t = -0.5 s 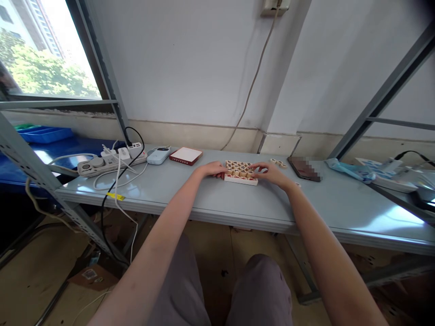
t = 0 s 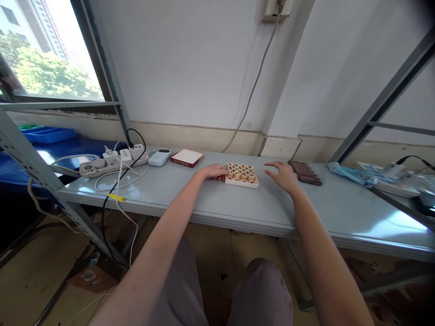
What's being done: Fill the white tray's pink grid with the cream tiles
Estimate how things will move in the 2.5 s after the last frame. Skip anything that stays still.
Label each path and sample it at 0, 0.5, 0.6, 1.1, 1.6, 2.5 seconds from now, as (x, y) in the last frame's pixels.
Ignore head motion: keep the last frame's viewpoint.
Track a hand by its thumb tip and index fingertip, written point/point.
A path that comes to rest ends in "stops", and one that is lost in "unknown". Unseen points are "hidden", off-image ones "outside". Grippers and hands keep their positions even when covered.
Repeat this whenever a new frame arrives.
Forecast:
small cream tile: hidden (265, 181) (266, 176) (233, 175) (239, 175) hidden
right hand: (266, 172)/(265, 167) (269, 184)/(262, 179) (265, 177)/(263, 171) (232, 178)/(230, 173) (239, 173)/(240, 177) (267, 170)/(268, 164)

